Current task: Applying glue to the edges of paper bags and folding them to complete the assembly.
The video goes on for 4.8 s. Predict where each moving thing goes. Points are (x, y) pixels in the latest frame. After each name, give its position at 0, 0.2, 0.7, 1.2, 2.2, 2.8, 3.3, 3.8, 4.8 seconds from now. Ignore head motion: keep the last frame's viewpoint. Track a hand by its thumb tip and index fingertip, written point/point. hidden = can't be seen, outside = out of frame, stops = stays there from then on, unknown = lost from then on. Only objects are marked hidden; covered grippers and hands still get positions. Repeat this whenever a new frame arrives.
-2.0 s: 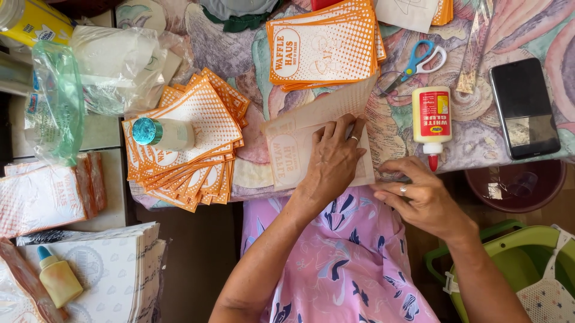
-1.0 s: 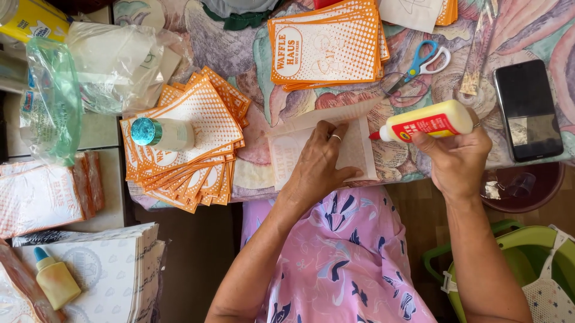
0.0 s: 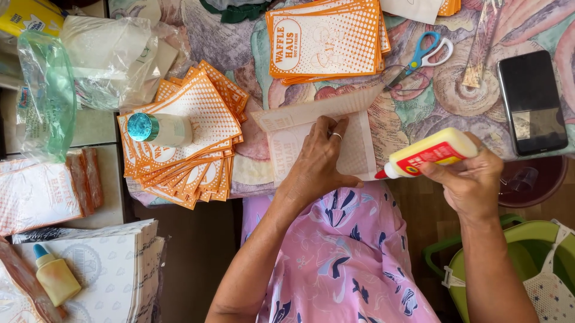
white glue bottle with red label: (429, 154) (450, 151) (413, 162) (332, 175) (439, 103) stops
orange and white Waffle Haus paper bag: (321, 142) (321, 141) (321, 140) (319, 123) (323, 123) (325, 143) stops
left hand: (360, 188)/(346, 117) (358, 175)/(346, 118) (335, 174)/(347, 125) (333, 142)/(347, 129) (327, 105)/(290, 69) (328, 169)/(317, 136) (299, 182)/(299, 178) (295, 178)/(299, 176) (293, 183)/(294, 176)
right hand: (423, 167)/(439, 148) (445, 160)/(464, 147) (405, 170)/(422, 160) (326, 187)/(341, 169) (404, 107)/(404, 94) (413, 124)/(408, 92) (368, 171)/(365, 175) (368, 169)/(364, 171) (370, 170)/(369, 170)

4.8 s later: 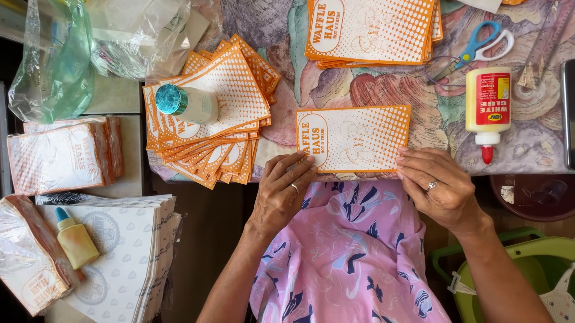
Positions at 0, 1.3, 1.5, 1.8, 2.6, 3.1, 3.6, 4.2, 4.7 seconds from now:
small bottle with teal foil cap: (187, 103) (187, 103) (187, 103) (187, 103) (187, 103) (187, 103) (187, 103) (134, 121) (185, 108)
orange and white Waffle Haus paper bag: (353, 139) (352, 139) (352, 139) (352, 139) (350, 140) (351, 143) (338, 147) (248, 92) (205, 100)
left hand: (314, 175)/(316, 168) (314, 178)/(317, 169) (312, 175)/(318, 169) (312, 174)/(318, 170) (348, 168)/(329, 176) (325, 142)/(327, 111) (285, 155)/(284, 116) (163, 115)/(104, 120) (211, 110)/(140, 96)
right hand: (398, 170)/(397, 170) (399, 172)/(399, 168) (399, 166)/(397, 170) (398, 166)/(396, 170) (392, 171)/(398, 113) (397, 175)/(397, 117) (368, 174)/(363, 132) (287, 109)/(237, 95) (351, 73)/(347, 43)

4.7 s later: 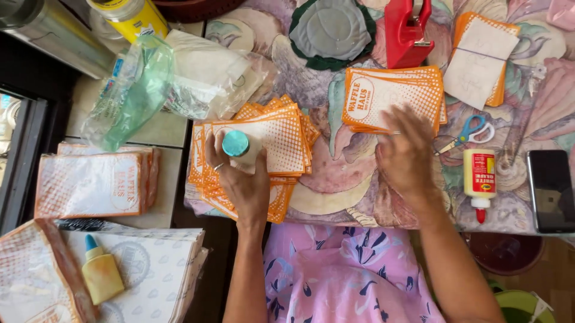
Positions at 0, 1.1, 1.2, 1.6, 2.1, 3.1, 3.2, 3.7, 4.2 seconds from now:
orange and white Waffle Haus paper bag: (392, 104) (386, 183) (385, 183) (381, 183) (379, 186) (378, 190) (379, 189) (373, 183) (373, 170)
left hand: (261, 151)/(207, 134) (385, 204)/(379, 205) (382, 202)/(377, 204) (382, 203)/(377, 204) (433, 258)/(420, 251) (402, 205)/(413, 195) (408, 200)/(422, 190) (401, 188)/(418, 172) (410, 185)/(420, 166)
right hand: (380, 135)/(381, 112) (454, 208)/(451, 193) (457, 213)/(450, 201) (448, 205)/(432, 193) (447, 212)/(430, 189) (429, 218)/(431, 207) (427, 218)/(430, 208) (424, 220)/(428, 216) (422, 220)/(423, 213)

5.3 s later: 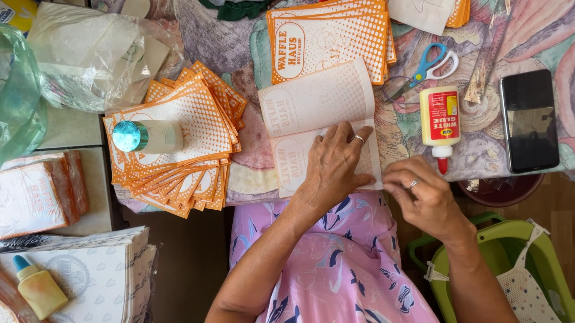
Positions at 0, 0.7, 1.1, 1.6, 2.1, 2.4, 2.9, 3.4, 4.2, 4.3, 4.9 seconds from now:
white glue bottle with red label: (440, 120) (440, 120) (445, 122) (428, 127) (426, 125) (431, 161) (437, 171) (410, 177) (403, 158) (443, 138) (452, 129)
left hand: (369, 180)/(369, 128) (370, 184)/(361, 130) (361, 181)/(354, 129) (363, 192)/(353, 132) (361, 201)/(352, 135) (363, 200)/(353, 133) (358, 180)/(350, 128) (345, 168)/(350, 127) (334, 131)/(343, 122) (330, 122)/(317, 83) (341, 148)/(315, 77)
right hand: (383, 183)/(383, 182) (437, 136)/(456, 129) (437, 140)/(456, 118) (414, 137)/(426, 129) (415, 133)/(427, 122) (423, 172)/(433, 159) (429, 181)/(443, 168) (400, 185)/(413, 178) (406, 169)/(416, 151) (451, 144)/(456, 132) (461, 128)/(483, 108)

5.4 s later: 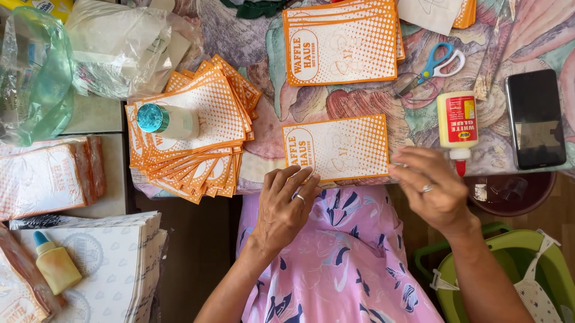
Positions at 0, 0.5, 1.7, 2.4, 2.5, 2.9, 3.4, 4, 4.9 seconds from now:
left hand: (319, 185)/(318, 177) (305, 180)/(309, 176) (303, 185)/(303, 180) (298, 184)/(300, 178) (300, 186)/(299, 176) (279, 192)/(295, 171) (279, 186)/(293, 172) (301, 175)/(297, 174) (300, 174)/(296, 174)
right hand: (391, 173)/(391, 167) (378, 169)/(371, 168) (381, 176)/(378, 170) (380, 175)/(379, 173) (380, 175)/(380, 172) (379, 174)/(379, 173) (379, 176)/(376, 173) (396, 165)/(385, 167) (383, 164)/(379, 166)

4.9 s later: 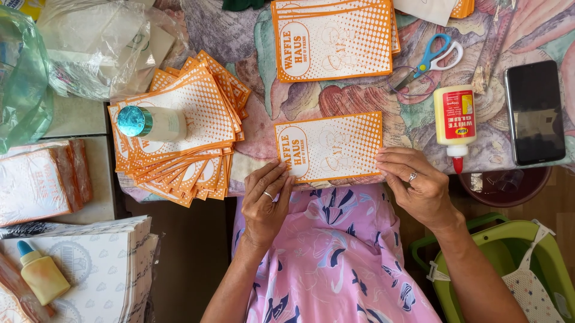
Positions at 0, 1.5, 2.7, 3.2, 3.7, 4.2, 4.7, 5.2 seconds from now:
small bottle with teal foil cap: (151, 123) (151, 123) (151, 123) (88, 143) (153, 121) stops
orange and white Waffle Haus paper bag: (329, 147) (331, 149) (317, 163) (169, 122) stops
orange and white Waffle Haus paper bag: (333, 48) (333, 48) (333, 48) (333, 48) (340, 49) (328, 140) (330, 143) (330, 145)
left hand: (294, 175)/(290, 175) (287, 150)/(271, 123) (172, 137)/(100, 139) (116, 134)/(37, 136) (183, 139)/(126, 149) (317, 168)/(313, 161) (320, 167)/(317, 170) (357, 221)/(339, 192)
right hand: (380, 163)/(375, 166) (376, 172)/(369, 118) (380, 171)/(327, 154) (182, 186)/(167, 132) (361, 79)/(351, 71) (353, 161)/(345, 161) (409, 163)/(394, 147) (401, 161)/(372, 153)

